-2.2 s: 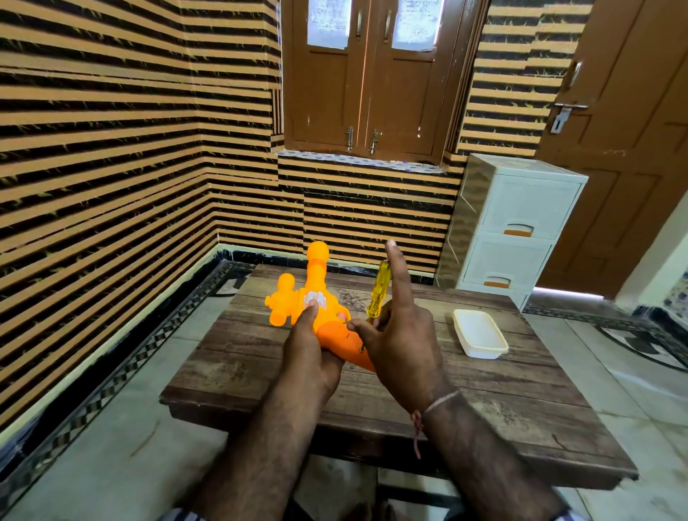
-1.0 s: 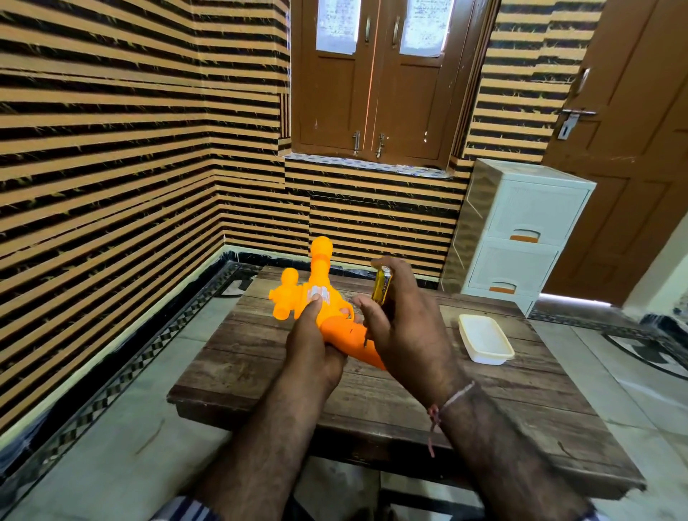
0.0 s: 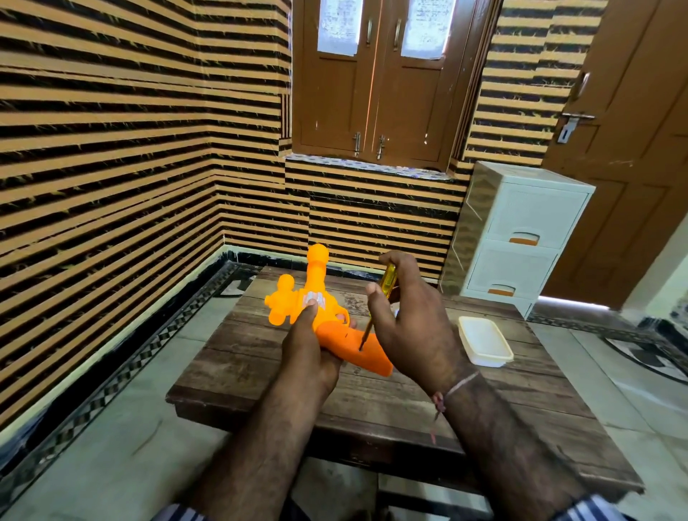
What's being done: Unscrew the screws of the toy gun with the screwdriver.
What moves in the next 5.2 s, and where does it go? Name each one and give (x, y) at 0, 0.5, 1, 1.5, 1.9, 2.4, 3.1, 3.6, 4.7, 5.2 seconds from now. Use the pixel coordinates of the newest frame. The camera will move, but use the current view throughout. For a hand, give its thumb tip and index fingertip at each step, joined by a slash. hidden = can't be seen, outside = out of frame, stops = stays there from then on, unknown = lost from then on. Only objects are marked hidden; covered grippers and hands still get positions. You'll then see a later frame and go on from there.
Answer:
orange toy gun: (317, 308) (319, 311) (317, 311) (319, 313) (321, 311) (309, 308) (300, 308) (303, 307) (304, 310) (305, 312)
yellow screwdriver: (383, 294) (375, 297) (376, 299) (382, 306) (394, 315) (434, 321) (442, 366) stops
orange battery cover: (356, 344) (358, 346) (354, 346) (354, 349) (355, 348) (347, 346) (335, 343) (338, 345) stops
left hand: (318, 302)/(319, 305) (319, 304)/(323, 307) (319, 306)/(320, 309) (321, 307)/(322, 309) (324, 304)/(324, 309) (312, 301)/(316, 304) (300, 301)/(306, 301) (305, 302)/(310, 302) stops
right hand: (370, 282)/(378, 258) (356, 287)/(373, 256) (356, 299)/(383, 256) (355, 298)/(386, 269) (369, 296)/(388, 295) (421, 321)/(450, 289) (438, 367)/(448, 367) (437, 366)/(449, 372) (435, 366)/(448, 376) (437, 367)/(450, 378)

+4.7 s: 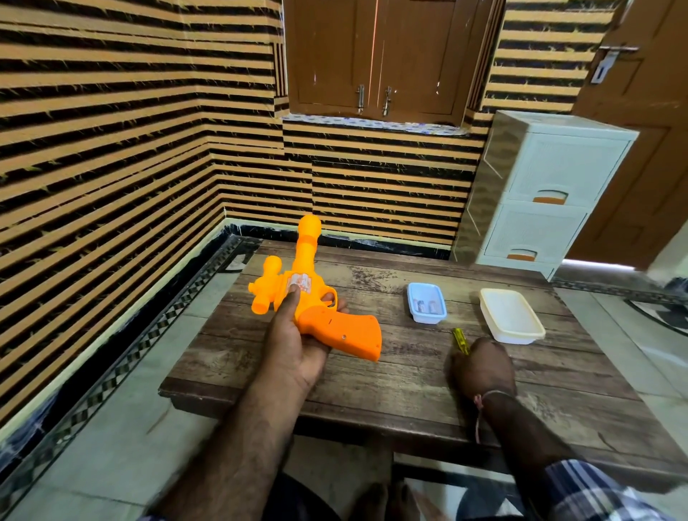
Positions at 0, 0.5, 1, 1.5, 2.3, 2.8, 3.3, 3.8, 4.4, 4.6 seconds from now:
yellow screwdriver: (463, 346) (463, 344) (391, 277) (373, 277) (375, 284) (368, 282) (375, 284) (365, 282) (366, 290) (368, 287)
right hand: (455, 347)/(470, 357) (458, 347)/(473, 359) (394, 285)/(381, 287) (373, 282)/(366, 281) (370, 294)/(360, 287) (359, 291)/(354, 292) (363, 286)/(362, 227) (356, 258)/(362, 227) (351, 263)/(364, 236) (366, 259)/(363, 227)

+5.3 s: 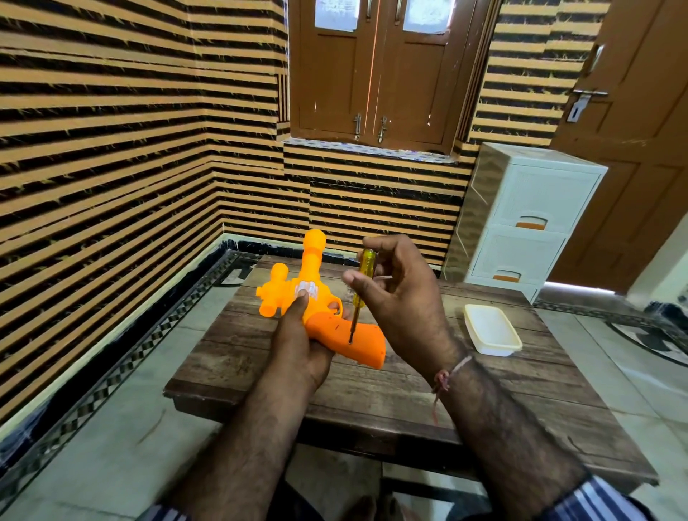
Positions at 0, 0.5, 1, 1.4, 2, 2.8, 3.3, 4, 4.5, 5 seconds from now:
yellow screwdriver: (362, 290) (362, 290) (362, 288) (362, 287) (380, 287) (460, 337) (458, 346) (454, 362) stops
orange battery cover: (347, 335) (347, 334) (346, 335) (346, 334) (348, 328) (334, 333) (331, 341) hidden hidden hidden
small metal screw: hidden hidden hidden hidden (349, 336) (333, 341) (330, 348) hidden hidden hidden
right hand: (350, 272)/(365, 242) (350, 273)/(362, 240) (348, 274)/(364, 241) (359, 273)/(367, 239) (367, 272)/(396, 239) (448, 339)/(464, 336) (403, 316)/(403, 330) unknown

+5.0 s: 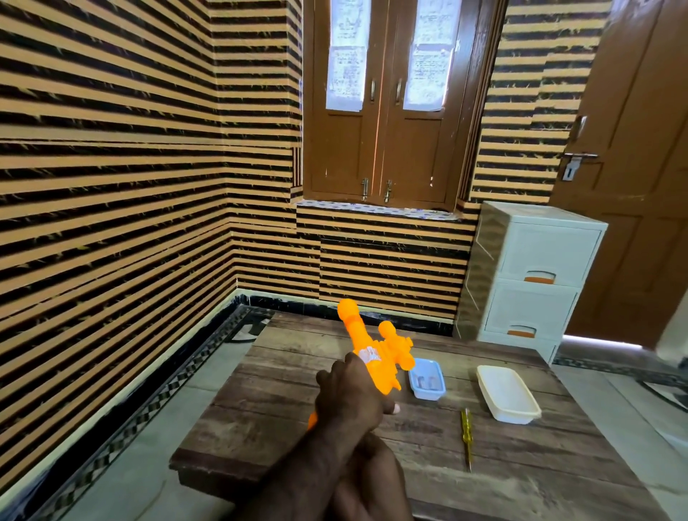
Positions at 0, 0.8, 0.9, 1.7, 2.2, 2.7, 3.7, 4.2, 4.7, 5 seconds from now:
orange toy gun: hidden hidden hidden hidden hidden (324, 364) (321, 381) (318, 382) (309, 384) (307, 383)
orange battery cover: hidden hidden hidden hidden hidden (357, 418) (351, 433) stops

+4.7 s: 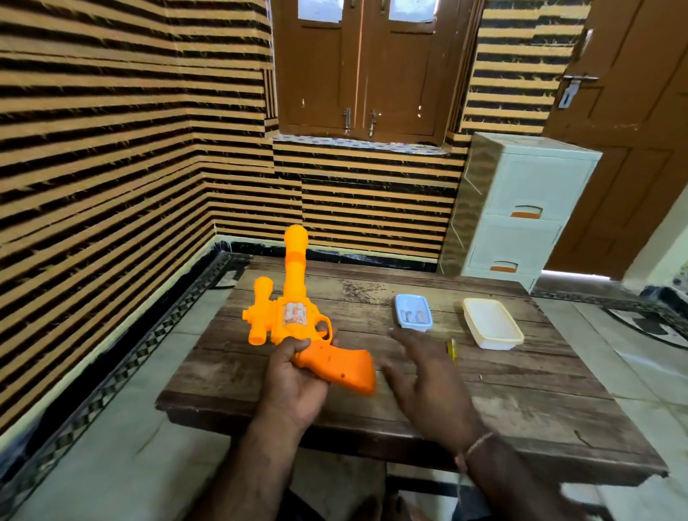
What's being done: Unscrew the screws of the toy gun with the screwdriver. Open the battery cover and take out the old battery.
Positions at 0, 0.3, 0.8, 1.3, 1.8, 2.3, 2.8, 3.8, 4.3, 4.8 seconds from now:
orange toy gun: (297, 322) (294, 321) (298, 330) (285, 326) (228, 324) (248, 326) (295, 325) (287, 338) (284, 334) (289, 342)
yellow screwdriver: (453, 351) (453, 351) (453, 351) (453, 351) (453, 351) (453, 351) (452, 349) (330, 366) (323, 358) (310, 344)
orange battery cover: (339, 364) (342, 365) (348, 366) (355, 367) (337, 351) (339, 353) (339, 353) (339, 353) hidden hidden
left hand: (312, 341)/(315, 319) (310, 341)/(329, 329) (319, 344)/(332, 334) (300, 345)/(309, 328) (238, 344)/(250, 318) (257, 344)/(266, 316) (292, 338)/(315, 325) (265, 341)/(315, 351) (265, 344)/(316, 352) (260, 346)/(303, 339)
right hand: (382, 360)/(390, 334) (343, 391)/(333, 355) (347, 392)/(339, 363) (357, 367)/(349, 354) (337, 344)/(343, 352) (367, 343)/(376, 347) (450, 353)/(460, 361) (310, 367)/(323, 362) (298, 356)/(315, 357) (292, 349)/(301, 333)

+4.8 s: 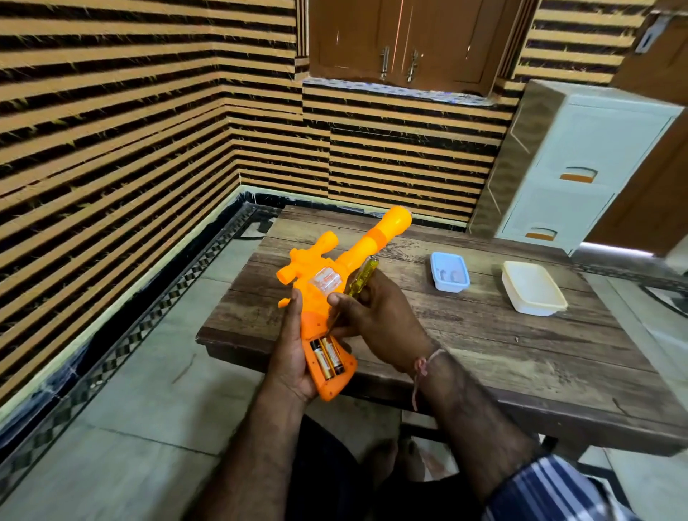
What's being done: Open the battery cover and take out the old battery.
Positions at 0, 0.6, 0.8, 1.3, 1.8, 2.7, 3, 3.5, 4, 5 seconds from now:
orange toy gun: (325, 289) (329, 293) (328, 294) (330, 296) (332, 296) (330, 296) (331, 295) (330, 296) (333, 297) (337, 299)
yellow screwdriver: (354, 290) (354, 283) (352, 282) (359, 284) (362, 305) (373, 304) (361, 306) (351, 315) (351, 289) (376, 301)
left hand: (298, 290)/(338, 287) (313, 294)/(354, 294) (311, 294)/(349, 291) (308, 295)/(347, 293) (303, 299)/(354, 298) (305, 296)/(356, 299) (303, 298)/(357, 299) (304, 298)/(357, 300) (320, 301)/(364, 302) (309, 300)/(352, 298)
right hand: (331, 295)/(340, 280) (336, 280)/(346, 286) (333, 276)/(345, 285) (343, 277)/(350, 286) (342, 301)/(347, 303) (354, 298)/(360, 303) (337, 306)/(343, 304) (328, 318)/(332, 311) (335, 286)/(341, 301) (357, 295)/(358, 300)

